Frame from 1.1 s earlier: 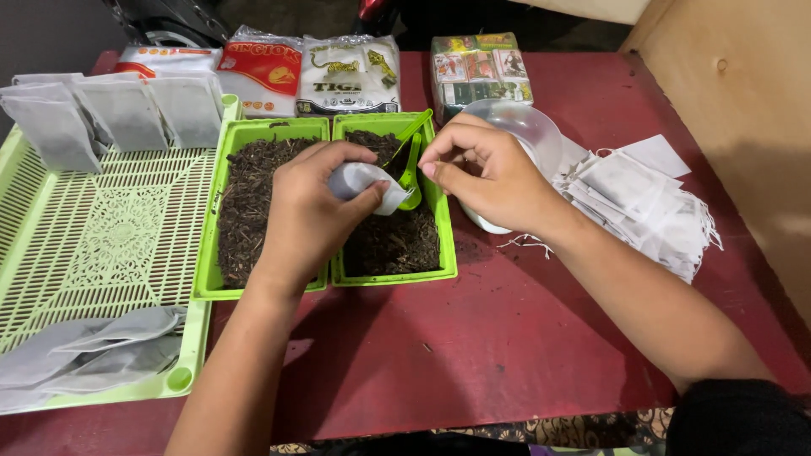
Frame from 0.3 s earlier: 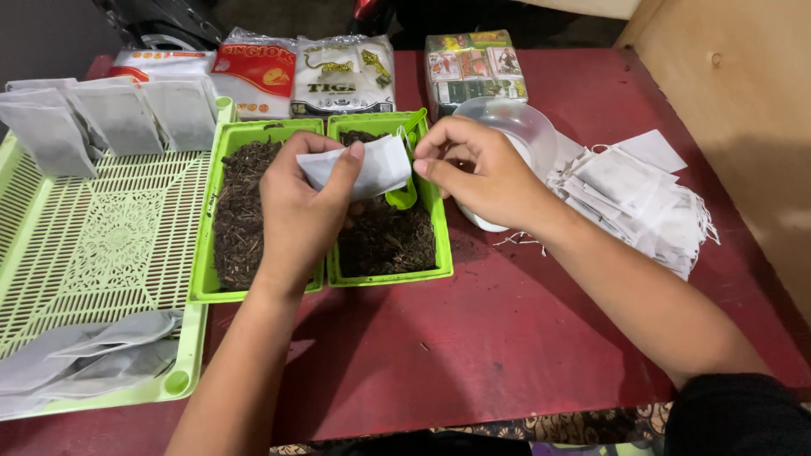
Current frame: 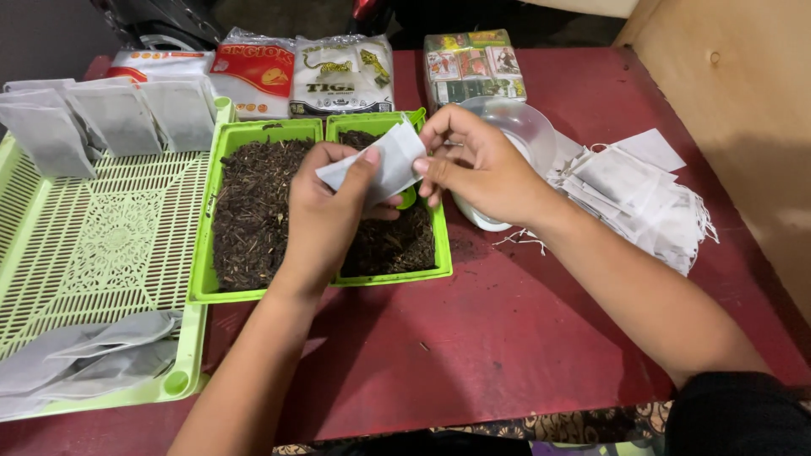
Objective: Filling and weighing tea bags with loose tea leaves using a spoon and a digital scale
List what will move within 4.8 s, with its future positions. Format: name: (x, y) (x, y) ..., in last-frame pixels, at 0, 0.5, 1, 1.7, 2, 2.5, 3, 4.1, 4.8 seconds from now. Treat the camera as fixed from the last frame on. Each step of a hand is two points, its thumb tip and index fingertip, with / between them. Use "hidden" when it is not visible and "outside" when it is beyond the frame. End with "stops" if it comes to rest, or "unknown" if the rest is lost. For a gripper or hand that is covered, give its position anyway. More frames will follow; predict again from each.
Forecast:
filled white drawstring tea bag: (378, 165) (397, 168) (383, 160) (396, 167) (395, 180) (392, 184) (383, 184) (361, 157) outside
left hand: (367, 151)/(363, 160) (382, 165)/(378, 167) (358, 153)/(354, 147) (372, 161)/(368, 161) (372, 163)/(370, 168) (403, 186)/(393, 169) (399, 184)/(386, 183) (351, 150)/(350, 140) outside
right hand: (418, 164)/(418, 146) (412, 144)/(393, 133) (411, 137)/(407, 139) (415, 134)/(415, 139) (398, 173)/(400, 160) (392, 170)/(400, 181) (402, 173)/(395, 184) (373, 148)/(389, 148) (17, 266)/(15, 267)

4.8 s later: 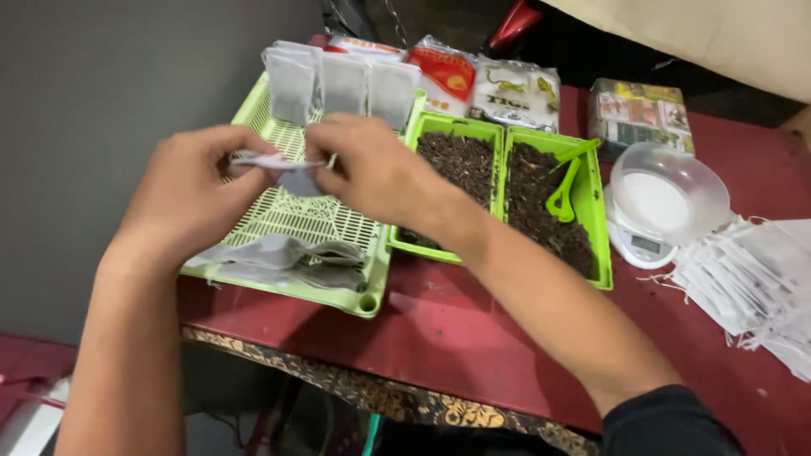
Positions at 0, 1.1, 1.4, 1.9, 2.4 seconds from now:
filled white drawstring tea bag: (291, 172) (180, 228) (227, 234) (227, 234) hidden
left hand: (262, 170)/(280, 168) (177, 231)/(199, 222) (210, 201)/(219, 195) (538, 195)/(523, 199) (806, 240)/(786, 239)
right hand: (320, 172)/(325, 172) (178, 226)/(185, 229) (224, 205)/(223, 208) (566, 203)/(572, 207) outside

